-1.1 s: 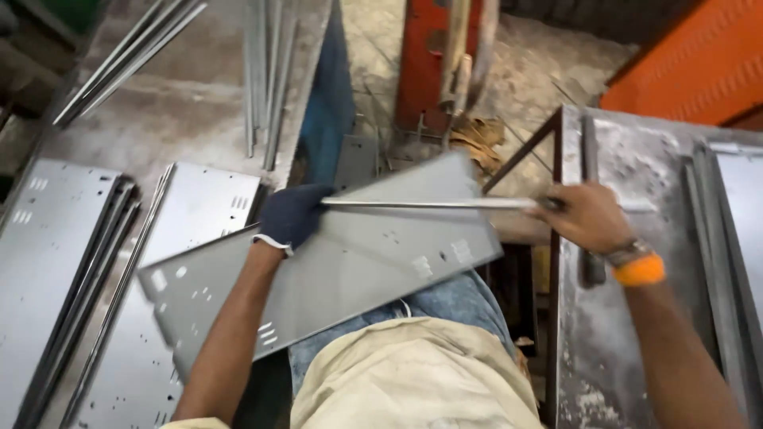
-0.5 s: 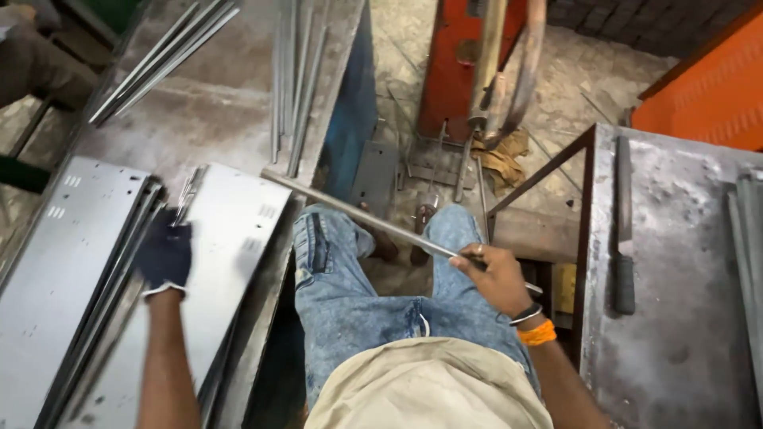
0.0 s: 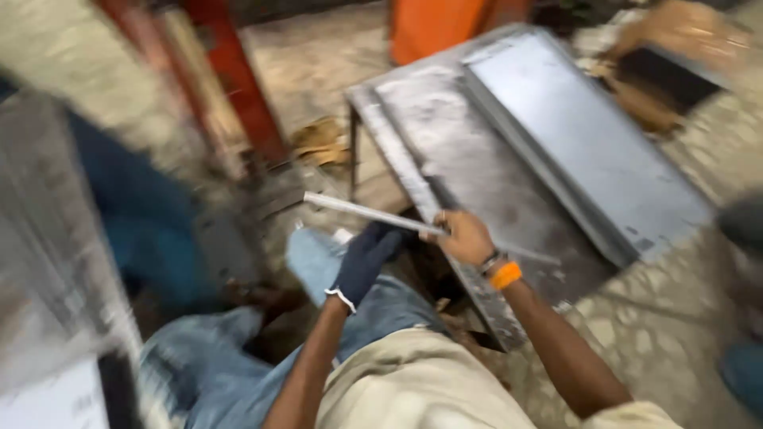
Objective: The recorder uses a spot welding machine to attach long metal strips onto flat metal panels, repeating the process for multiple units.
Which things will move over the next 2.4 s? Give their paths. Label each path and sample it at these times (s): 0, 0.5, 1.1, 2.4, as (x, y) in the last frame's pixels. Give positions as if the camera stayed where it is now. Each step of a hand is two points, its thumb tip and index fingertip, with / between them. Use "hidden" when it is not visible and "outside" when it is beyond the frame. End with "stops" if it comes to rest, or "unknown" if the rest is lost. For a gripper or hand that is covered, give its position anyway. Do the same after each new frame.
long thin metal strip: (429, 229) (562, 185) (528, 181) (356, 147)
gray perforated metal panel: (587, 137) (587, 137) (549, 164) (288, 218)
left hand: (391, 237)/(398, 233) (423, 233)/(429, 230) (508, 222)/(495, 207) (262, 293)/(239, 260)
right hand: (428, 235)/(438, 229) (553, 177)/(556, 172) (522, 170)/(532, 167) (369, 182)/(365, 173)

